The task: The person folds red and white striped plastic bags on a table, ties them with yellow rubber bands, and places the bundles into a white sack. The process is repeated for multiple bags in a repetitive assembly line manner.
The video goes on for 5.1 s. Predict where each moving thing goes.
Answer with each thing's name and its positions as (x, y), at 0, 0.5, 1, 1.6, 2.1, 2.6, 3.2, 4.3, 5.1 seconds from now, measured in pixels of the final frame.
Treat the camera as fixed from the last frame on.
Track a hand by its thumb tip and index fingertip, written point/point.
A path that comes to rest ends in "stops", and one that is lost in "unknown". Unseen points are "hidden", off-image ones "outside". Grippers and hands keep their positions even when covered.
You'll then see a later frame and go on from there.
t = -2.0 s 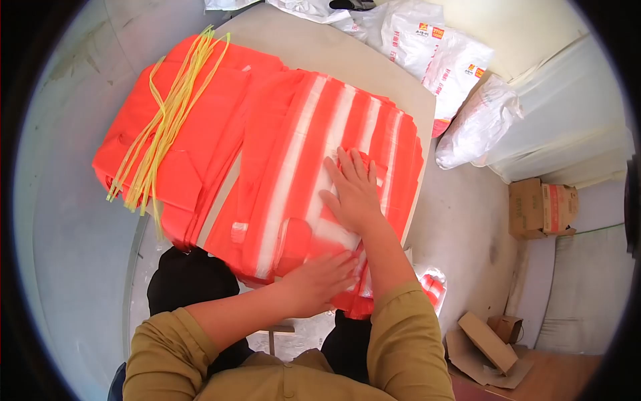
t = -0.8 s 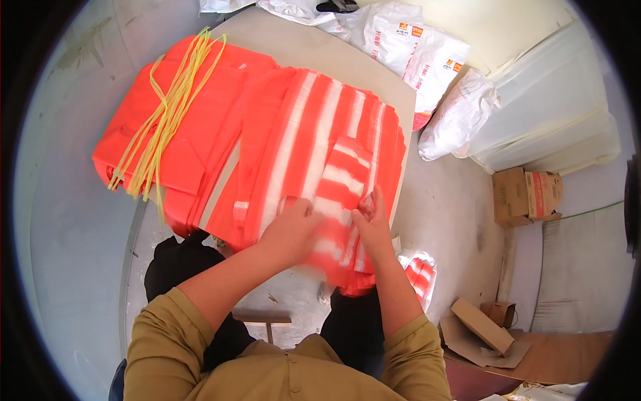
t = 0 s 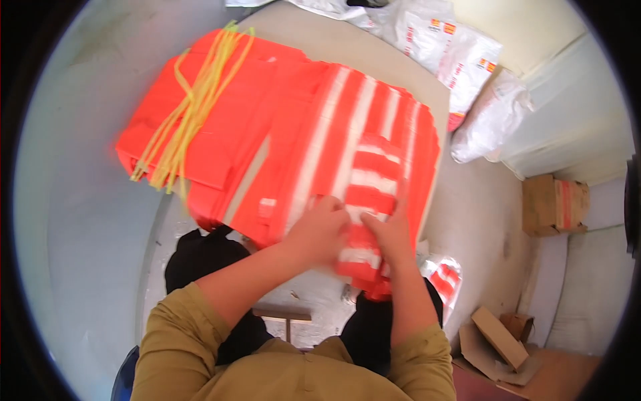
folded bundle of red and white striped bags: (369, 206) (379, 212) (387, 212) (379, 211) stops
yellow tie strip: hidden (193, 117) (258, 136) (327, 160) (358, 190) (404, 216) (412, 216) (373, 191) (380, 207)
left hand: (343, 234)/(346, 224) (209, 159)/(196, 149) (270, 156)/(274, 158) (376, 215)/(372, 205) (378, 230)/(368, 200) (342, 195)/(354, 173) (345, 215)/(350, 216) (386, 214)/(382, 210) (365, 201)/(355, 200)
right hand: (365, 216)/(401, 182) (382, 217)/(412, 185) (395, 213)/(411, 189) (392, 217)/(412, 190) (428, 235)/(430, 226) (419, 231)/(419, 228) (431, 215)/(417, 214) (390, 219)/(391, 211) (401, 213)/(403, 211)

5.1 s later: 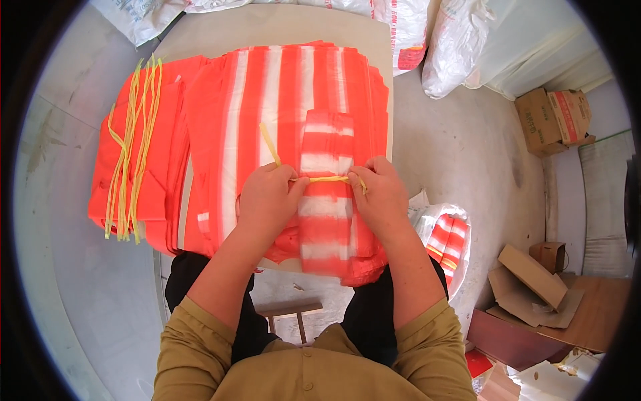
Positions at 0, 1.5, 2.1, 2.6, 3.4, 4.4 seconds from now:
yellow tie strip: (322, 179) (336, 175) (322, 161) (319, 169) (318, 185) (318, 181)
left hand: (301, 180)/(291, 182) (310, 184)/(321, 167) (316, 178)/(309, 180) (309, 182)/(309, 177) (309, 180)/(310, 179) (305, 199)/(302, 186)
right hand: (351, 178)/(354, 175) (319, 180)/(317, 173) (323, 181)/(320, 172) (324, 183)/(320, 173) (324, 187)/(316, 180) (350, 185)/(354, 161)

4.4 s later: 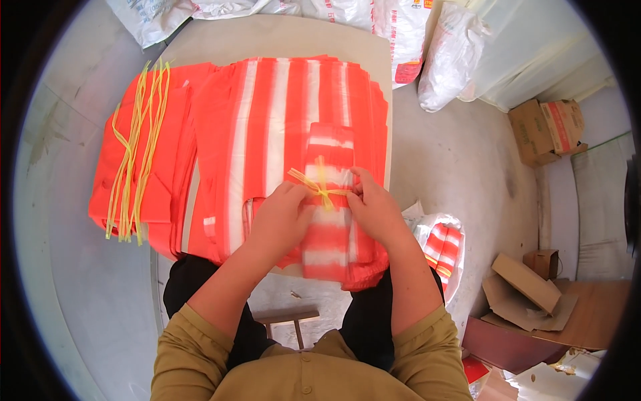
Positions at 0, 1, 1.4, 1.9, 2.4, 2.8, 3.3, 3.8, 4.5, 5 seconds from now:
folded bundle of red and white striped bags: (329, 198) (349, 191) (349, 193) (349, 192) (347, 191) (351, 190) (368, 189) (489, 213) (445, 270) (448, 270)
yellow tie strip: (322, 190) (350, 174) hidden hidden hidden (352, 175) (358, 172) (491, 188) (443, 264) hidden
left hand: (309, 207)/(307, 194) (336, 232)/(331, 210) (331, 235)/(325, 212) (328, 236)/(323, 215) (330, 236)/(327, 216) (335, 236)/(335, 214) (348, 235)/(346, 208) (303, 198)/(302, 162) unknown
right hand: (352, 194)/(356, 172) (370, 174)/(386, 147) (325, 199)/(331, 167) (321, 192)/(331, 158) (319, 189)/(329, 158) (377, 156)/(382, 147) (354, 203)/(365, 166) (474, 221)/(493, 189) (437, 284)/(448, 274) (433, 249)/(445, 239)

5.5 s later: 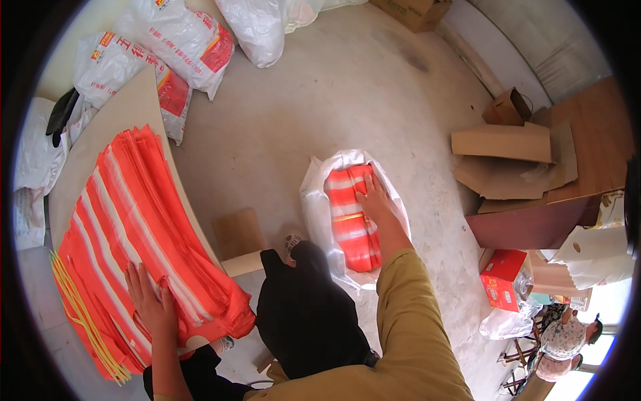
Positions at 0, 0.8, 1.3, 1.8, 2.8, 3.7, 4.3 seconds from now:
folded bundle of red and white striped bags: (375, 213) (375, 212) (349, 205) stops
red and white striped plastic bags: (135, 231) (135, 231) (135, 231) (148, 239) (148, 234) stops
left hand: (160, 283)/(139, 265) (160, 279)/(141, 261) (136, 286)/(133, 263) (150, 309)/(145, 293) (159, 312)/(153, 298) (152, 302)/(143, 297) (100, 311)/(105, 298)
right hand: (359, 194)/(368, 174) (366, 241)/(373, 220) (368, 221)/(374, 199) (184, 290)/(169, 290) (171, 282)/(157, 284) (160, 291)/(154, 282) (140, 275)/(145, 279)

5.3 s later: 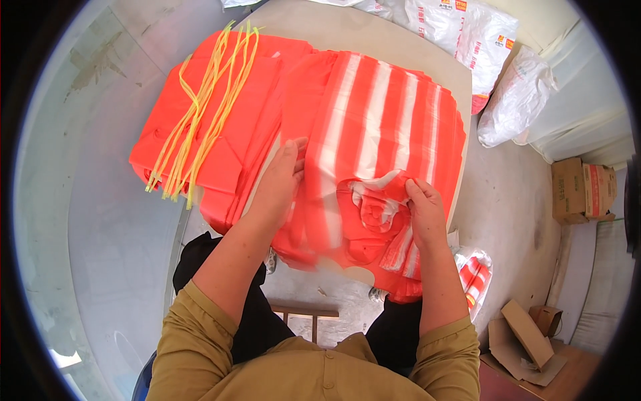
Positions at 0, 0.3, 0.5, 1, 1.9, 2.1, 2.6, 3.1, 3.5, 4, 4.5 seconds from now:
red and white striped plastic bags: (379, 150) (379, 152) (375, 152) (370, 169) (373, 152) (373, 151) (375, 151) (375, 150) (377, 153) (377, 149) (377, 146)
left hand: (290, 141)/(309, 140) (314, 174)/(308, 151) (312, 193)/(309, 163) (288, 218)/(301, 192) (340, 199)/(346, 184) (339, 218)/(352, 207) (347, 229)/(357, 219) (348, 198)/(349, 200) (347, 202)/(348, 204) (347, 231)/(352, 227) (345, 236)/(353, 230)
right hand: (409, 180)/(398, 180) (407, 184)/(396, 184) (403, 191)/(392, 189) (362, 237)/(359, 230) (364, 250)/(360, 244) (364, 248)/(361, 241) (374, 230)/(372, 222) (439, 207)/(443, 188) (429, 253)/(411, 235) (409, 230)/(394, 217) (395, 215)/(385, 207)

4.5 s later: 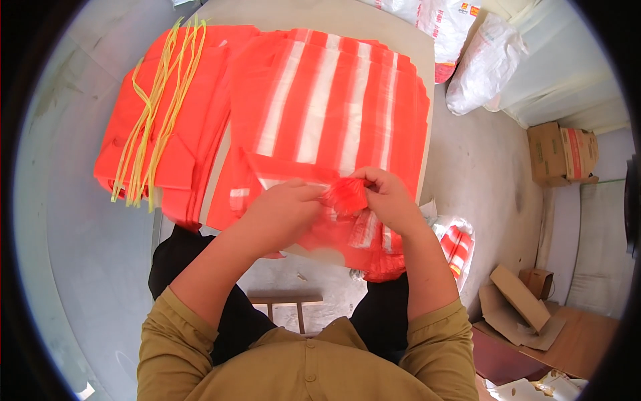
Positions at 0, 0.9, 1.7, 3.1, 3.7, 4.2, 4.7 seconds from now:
red and white striped plastic bags: (330, 120) (331, 119) (330, 119) (323, 149) stops
left hand: (307, 218)/(315, 211) (310, 201)/(319, 194) (314, 176)/(313, 171) (268, 185)/(260, 183) (269, 172)/(261, 175) (246, 185)/(241, 174) (249, 207)/(254, 176)
right hand: (357, 190)/(346, 183) (334, 177)/(336, 170) (333, 202)/(326, 181) (352, 191)/(362, 194) (385, 200)/(387, 178) (387, 197)/(384, 196) (380, 217)/(382, 195)

